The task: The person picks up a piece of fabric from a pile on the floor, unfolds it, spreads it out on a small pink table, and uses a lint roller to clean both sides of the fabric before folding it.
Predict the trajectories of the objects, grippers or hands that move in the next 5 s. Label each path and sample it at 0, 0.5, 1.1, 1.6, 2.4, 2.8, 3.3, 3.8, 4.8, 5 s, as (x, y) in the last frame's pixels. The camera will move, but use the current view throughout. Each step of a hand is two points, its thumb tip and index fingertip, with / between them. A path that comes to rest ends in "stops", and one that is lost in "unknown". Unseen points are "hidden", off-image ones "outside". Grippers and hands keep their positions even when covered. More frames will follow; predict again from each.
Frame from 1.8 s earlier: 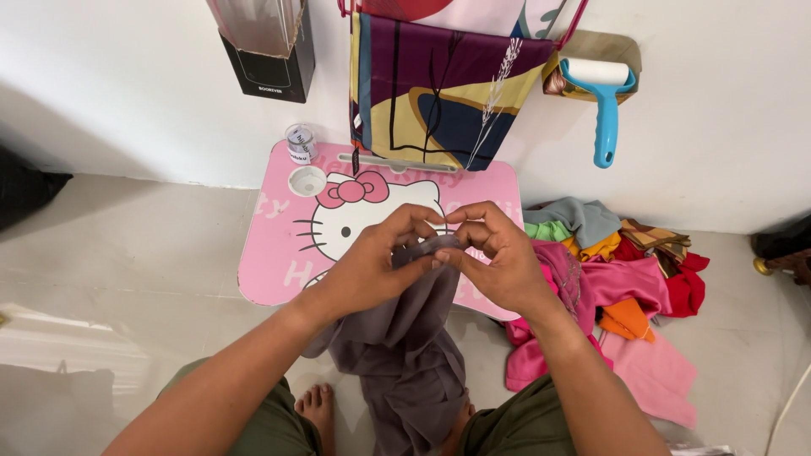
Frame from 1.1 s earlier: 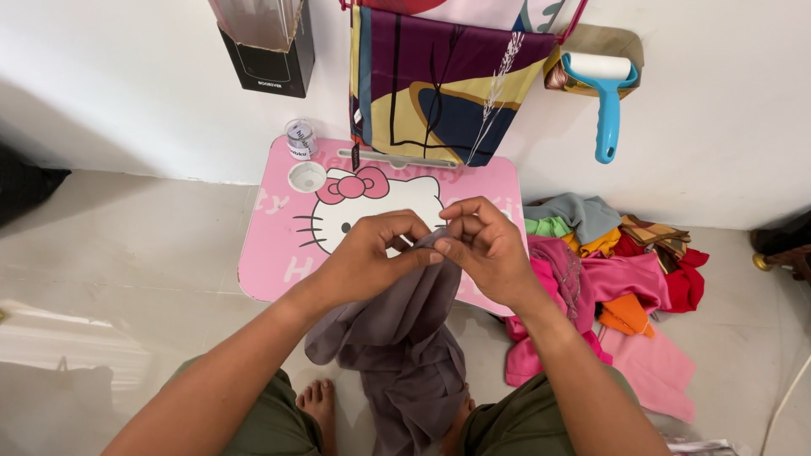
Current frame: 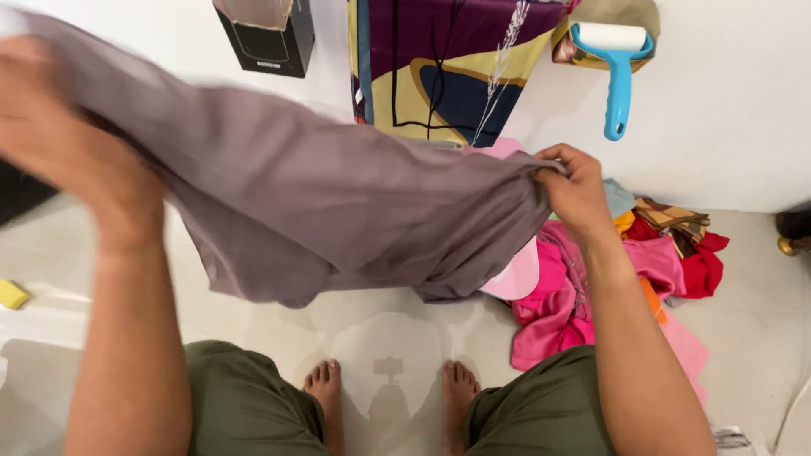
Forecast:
mauve-grey fabric: (336, 203) (409, 268) (413, 242) (409, 272) (407, 255) (411, 292) (417, 281) (413, 283) (413, 281) (407, 277)
left hand: (23, 69)/(37, 51) (399, 195)/(416, 177) (361, 204)/(377, 154) (372, 174)/(384, 158) (378, 195)/(392, 177) (450, 273)/(463, 217) (429, 246)/(431, 235) (431, 233)/(438, 228) (445, 224)/(448, 217) (417, 186)/(420, 180)
right hand: (540, 173)/(533, 160) (465, 245)/(457, 223) (505, 230)/(509, 220) (475, 294)/(474, 281) (488, 265)/(493, 258) (458, 267)/(463, 256) (484, 241)/(490, 236) (477, 239)/(489, 239) (479, 225)/(477, 221) (477, 225)/(478, 197)

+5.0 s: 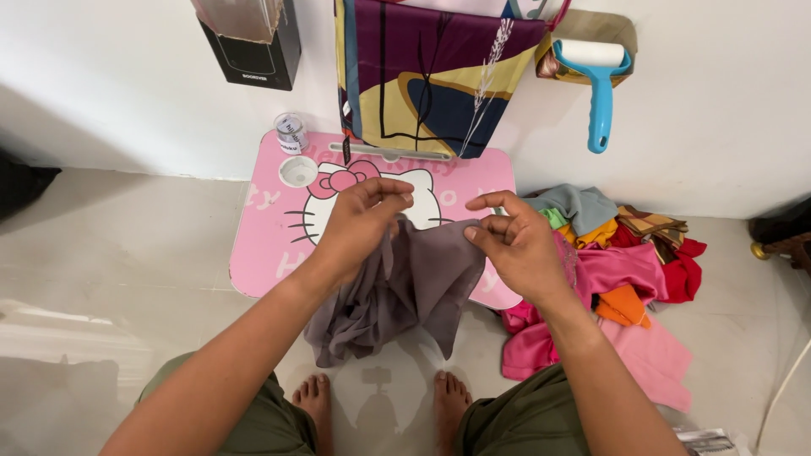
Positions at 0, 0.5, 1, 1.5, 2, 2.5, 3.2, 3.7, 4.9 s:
mauve-grey fabric: (399, 289) (376, 297) (372, 283) (357, 283) (347, 291) (376, 293) (396, 293) (399, 301) (376, 318)
left hand: (407, 196)/(410, 190) (401, 211)/(420, 187) (382, 212)/(379, 202) (363, 193)/(361, 194) (348, 196)/(351, 194) (358, 238)/(373, 232) (399, 238)/(405, 235) (417, 257)/(414, 245) (123, 129)/(132, 126)
right hand: (468, 235)/(469, 206) (406, 253)/(406, 247) (412, 206)/(411, 208) (383, 297)/(396, 304) (382, 308)/(392, 304) (408, 249)/(410, 255) (409, 239)/(417, 250) (411, 234)/(418, 250) (666, 161)/(669, 154)

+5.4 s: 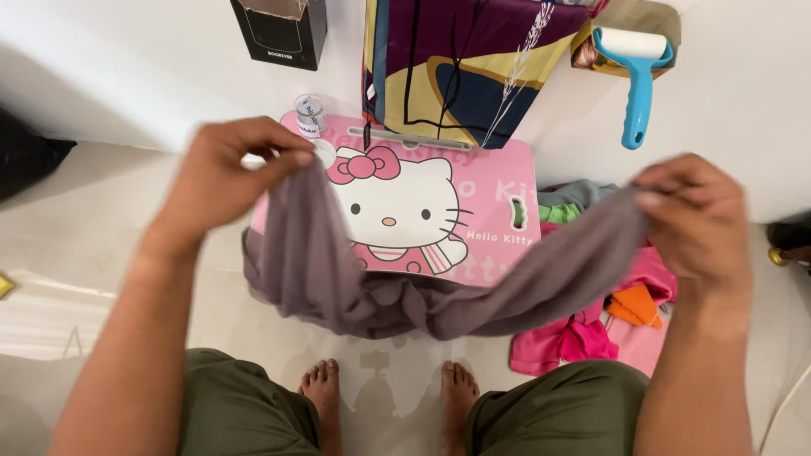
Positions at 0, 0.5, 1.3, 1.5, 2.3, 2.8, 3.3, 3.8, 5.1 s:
mauve-grey fabric: (405, 301) (394, 287) (400, 260) (399, 254) (401, 276) (424, 280) (425, 281) (423, 287) (391, 261)
left hand: (306, 156)/(310, 148) (349, 170)/(363, 164) (14, 95)/(41, 102) (85, 57)/(83, 51) (404, 206)/(406, 189) (450, 204)/(447, 195) (458, 201)/(446, 197) (457, 209)/(456, 188) (401, 159)/(403, 133)
right hand: (637, 200)/(646, 179) (547, 197)/(543, 184) (795, 171)/(804, 164) (759, 162)/(771, 152) (472, 207)/(475, 191) (471, 209)/(486, 188) (469, 211)/(472, 191) (467, 210)/(471, 202) (427, 262)/(449, 248)

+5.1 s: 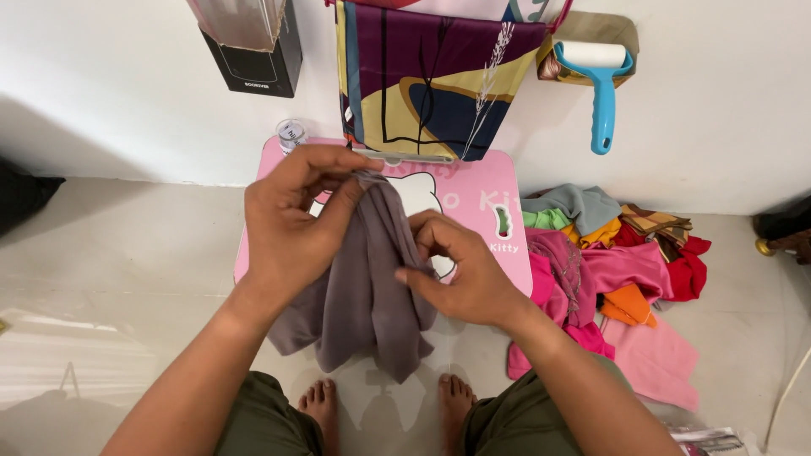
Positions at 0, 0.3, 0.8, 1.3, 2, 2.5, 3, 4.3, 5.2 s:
mauve-grey fabric: (365, 279) (350, 255) (282, 244) (343, 252) (339, 261) (348, 262) (378, 291) (345, 287) (356, 286)
left hand: (366, 180)/(365, 157) (305, 144)/(291, 129) outside/(1, 102) (95, 170)/(60, 161) (91, 168)/(52, 162) (94, 154)/(56, 151) outside (114, 166)/(85, 152) (162, 198)/(140, 190)
right hand: (403, 277)/(423, 261) (382, 296)/(406, 287) (478, 248)/(481, 240) (553, 204)/(544, 198) (554, 231)/(551, 228) (570, 222)/(570, 216) (808, 222)/(809, 186) (568, 213)/(574, 208) (565, 239)/(552, 234)

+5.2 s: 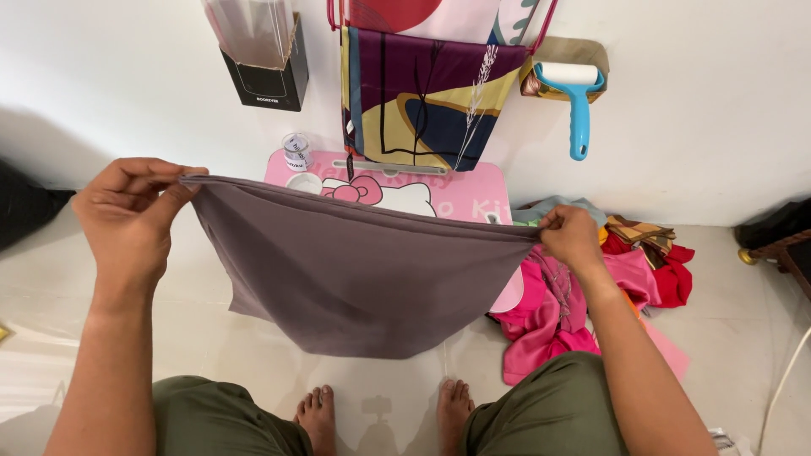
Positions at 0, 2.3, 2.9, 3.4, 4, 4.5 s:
mauve-grey fabric: (361, 272) (395, 247) (360, 307) (348, 276) (382, 270) (389, 245)
left hand: (193, 184)/(176, 175) (70, 172)/(64, 143) (65, 184)/(46, 158) outside (202, 154)/(187, 136) (361, 183)/(346, 163)
right hand: (553, 235)/(541, 230) (680, 166)/(681, 167) (677, 209)/(680, 206) (731, 245)/(738, 254) (575, 171)/(582, 166) (449, 214)/(438, 178)

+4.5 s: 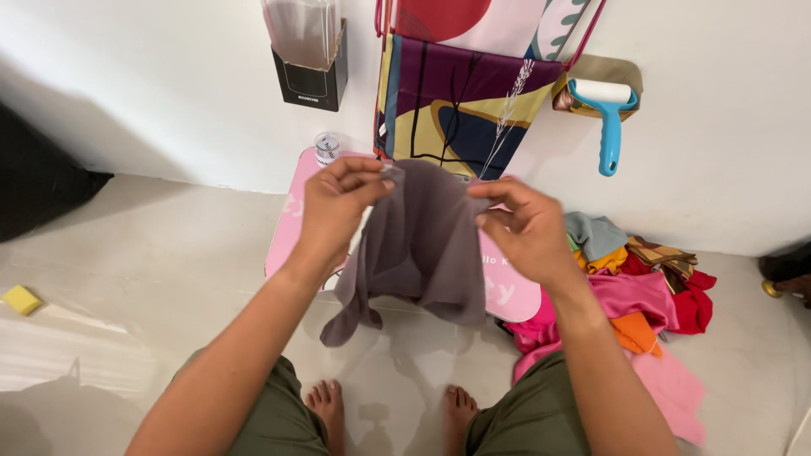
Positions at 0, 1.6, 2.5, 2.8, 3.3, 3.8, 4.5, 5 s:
mauve-grey fabric: (416, 247) (395, 229) (405, 189) (415, 186) (397, 209) (400, 215) (397, 219) (399, 224)
right hand: (476, 222)/(469, 186) (712, 199)/(733, 167) (633, 197)/(631, 195) (619, 111)/(614, 99) (534, 236)/(525, 226) (526, 266)/(518, 263) (540, 261)/(534, 262) (513, 298)/(510, 293)

